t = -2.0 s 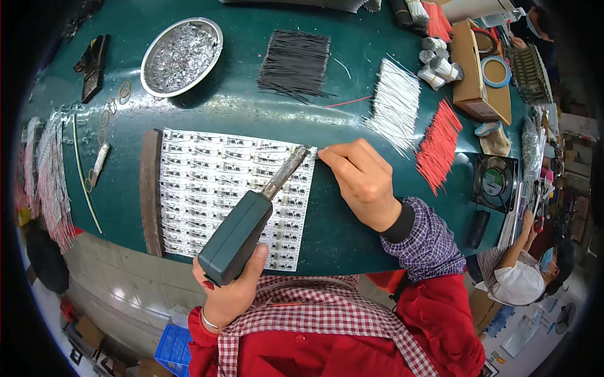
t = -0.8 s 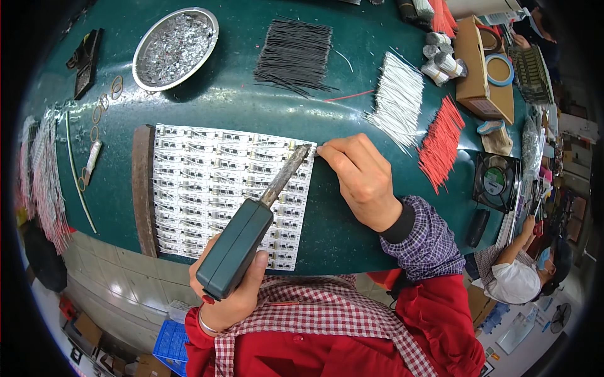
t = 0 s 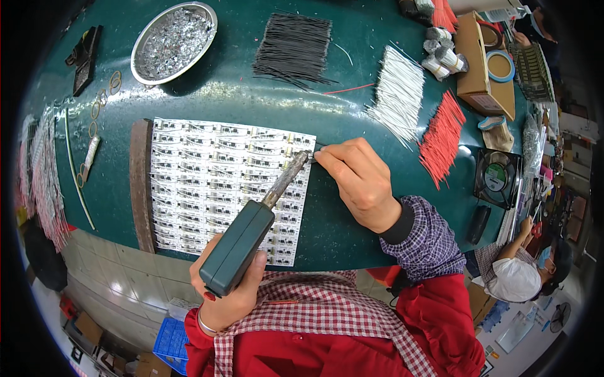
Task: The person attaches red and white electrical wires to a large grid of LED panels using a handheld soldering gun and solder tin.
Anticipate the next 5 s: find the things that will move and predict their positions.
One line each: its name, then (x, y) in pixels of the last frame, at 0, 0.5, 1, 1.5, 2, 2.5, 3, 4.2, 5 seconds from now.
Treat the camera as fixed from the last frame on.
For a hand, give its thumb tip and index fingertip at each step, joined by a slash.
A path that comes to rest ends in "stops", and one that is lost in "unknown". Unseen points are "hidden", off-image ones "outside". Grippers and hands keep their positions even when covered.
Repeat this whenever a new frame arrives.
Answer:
green soldering gun: (248, 227) (241, 234) (245, 242) (248, 240) (242, 249) (250, 249) (241, 256) (241, 263) (249, 268)
small bunch of black wires: (314, 158) (313, 165) (312, 171) (311, 170) (312, 184) (310, 181) (310, 182) (308, 192) (306, 202)
left hand: (259, 255)/(250, 241) (255, 261)/(243, 245) (257, 266)/(246, 252) (260, 266)/(251, 255) (254, 273)/(244, 260) (260, 274)/(251, 261) (254, 279)/(245, 268) (254, 287)/(244, 274) (259, 290)/(250, 277)

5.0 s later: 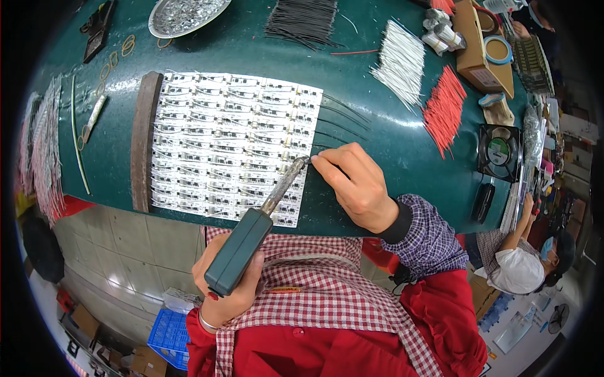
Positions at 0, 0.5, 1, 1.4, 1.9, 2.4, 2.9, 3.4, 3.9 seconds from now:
green soldering gun: (248, 233) (239, 239) (243, 244) (248, 243) (237, 250) (247, 252) (239, 255) (241, 262) (246, 262)
small bunch of black wires: (311, 161) (312, 161) (309, 171) (309, 171) (311, 183) (308, 183) (307, 182) (305, 194) (306, 194)
left hand: (257, 258)/(249, 243) (252, 264)/(241, 248) (253, 267)/(243, 252) (257, 267)/(248, 253) (249, 274)/(239, 260) (255, 274)/(246, 263) (250, 278)/(241, 267) (250, 282)/(241, 269) (255, 283)/(247, 272)
right hand: (330, 176)/(319, 158) (330, 177)/(320, 158) (330, 185)/(318, 169) (328, 186)/(317, 169) (327, 194)/(320, 178) (325, 198)/(316, 182) (324, 195)/(315, 181) (322, 207)/(313, 193) (323, 205)/(313, 193)

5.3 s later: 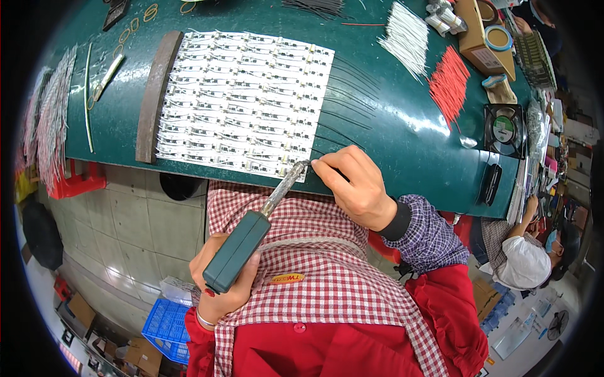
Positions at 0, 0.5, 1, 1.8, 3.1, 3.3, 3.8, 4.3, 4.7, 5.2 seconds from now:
green soldering gun: (247, 232) (238, 239) (243, 243) (230, 241) (232, 167) (232, 168) (234, 166) (223, 156) (252, 123) (263, 119)
small bunch of black wires: (311, 163) (310, 165) (309, 175) (343, 120) stops
small bunch of white wires: hidden hidden hidden hidden (397, 29) (397, 28) (405, 25) (369, 47) (336, 70) (334, 72)
left hand: (256, 255)/(245, 242) (248, 262)/(239, 247) (250, 263)/(241, 249) (244, 263)/(234, 249) (240, 196)/(232, 182) (245, 199)/(233, 190) (246, 197)/(234, 181) (241, 187)/(228, 168) (263, 158)/(252, 144) (270, 150)/(263, 134)
right hand: (326, 178)/(319, 163) (325, 179)/(319, 163) (324, 189)/(318, 175) (326, 185)/(320, 173) (402, 34)/(402, 29) (403, 32)/(404, 29) (415, 34)/(407, 23) (369, 57)/(371, 52) (355, 80)/(346, 62) (352, 86)/(343, 65)

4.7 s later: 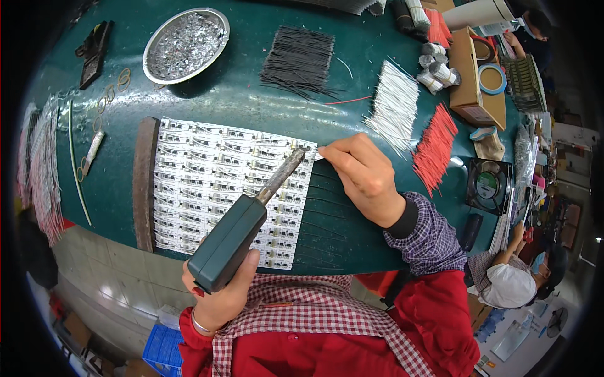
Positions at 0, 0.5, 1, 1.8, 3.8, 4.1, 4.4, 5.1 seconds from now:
green soldering gun: (240, 221) (250, 217) (248, 222) (246, 230) (248, 231) (241, 240) (242, 246) (239, 248)
small bunch of white wires: (318, 156) (315, 158) (315, 158) (316, 164) (312, 168) (314, 170) (313, 172) (309, 178)
left hand: (253, 256)/(243, 242) (259, 248)/(251, 234) (258, 250)/(250, 238) (253, 258)/(244, 242) (255, 260)/(248, 248) (250, 265)/(241, 251) (252, 270)/(243, 256) (250, 271)/(241, 260)
right hand: (337, 163)/(328, 149) (333, 170)/(324, 152) (333, 171)/(324, 153) (334, 177)/(324, 158) (328, 181)/(321, 162) (329, 185)/(323, 164) unknown

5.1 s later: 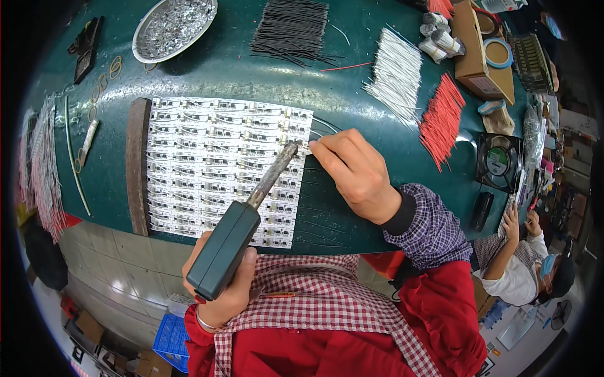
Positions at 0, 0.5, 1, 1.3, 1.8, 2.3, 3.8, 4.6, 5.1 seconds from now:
green soldering gun: (236, 227) (240, 233) (245, 235) (236, 238) (241, 245) (242, 245) (234, 262) (240, 264) (236, 272)
small bunch of white wires: (309, 150) (309, 164) (307, 164) (307, 164) (307, 175) (304, 175) (302, 195) (301, 196) (300, 209)
left hand: (248, 252)/(238, 240) (249, 259)/(239, 246) (253, 259)/(244, 249) (248, 262)/(239, 250) (250, 269)/(241, 256) (250, 270)/(241, 259) (247, 283)/(236, 269) (250, 285)/(241, 273) (247, 292)/(238, 279)
right hand: (327, 165)/(319, 145) (328, 178)/(318, 157) (326, 178)/(315, 158) (325, 179)/(316, 158) (328, 187)/(316, 169) (325, 189)/(313, 169) (324, 205)/(312, 189) (322, 209)/(310, 194) (322, 220)/(309, 207)

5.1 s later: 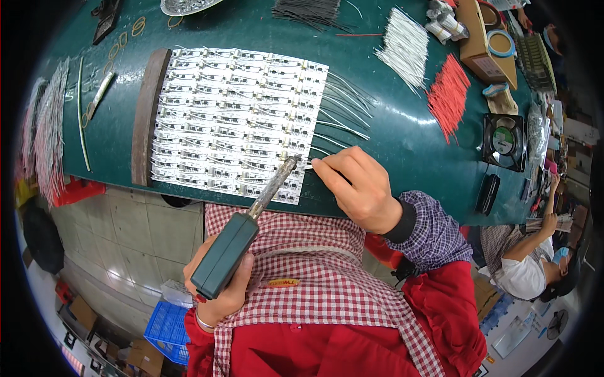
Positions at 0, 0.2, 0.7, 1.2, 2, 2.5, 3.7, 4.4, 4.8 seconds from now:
green soldering gun: (236, 235) (241, 233) (234, 238) (243, 233) (232, 241) (242, 241) (238, 250) (238, 254) (234, 258)
small bunch of white wires: (310, 166) (310, 164) (309, 163) (310, 163) (306, 172) (306, 173) (305, 182) (305, 183) (304, 194)
left hand: (245, 258)/(237, 243) (249, 257)/(239, 242) (246, 261)/(237, 248) (252, 257)/(243, 243) (244, 263)/(234, 250) (251, 264)/(242, 251) (248, 272)/(239, 258) (248, 274)/(239, 263) (245, 278)/(236, 265)
right hand: (331, 181)/(320, 162) (332, 179)/(319, 161) (331, 179)/(319, 160) (330, 180)/(320, 159) (328, 185)/(319, 168) (325, 189)/(318, 175) (323, 197)/(317, 184) (327, 198)/(314, 185) (323, 209)/(315, 197)

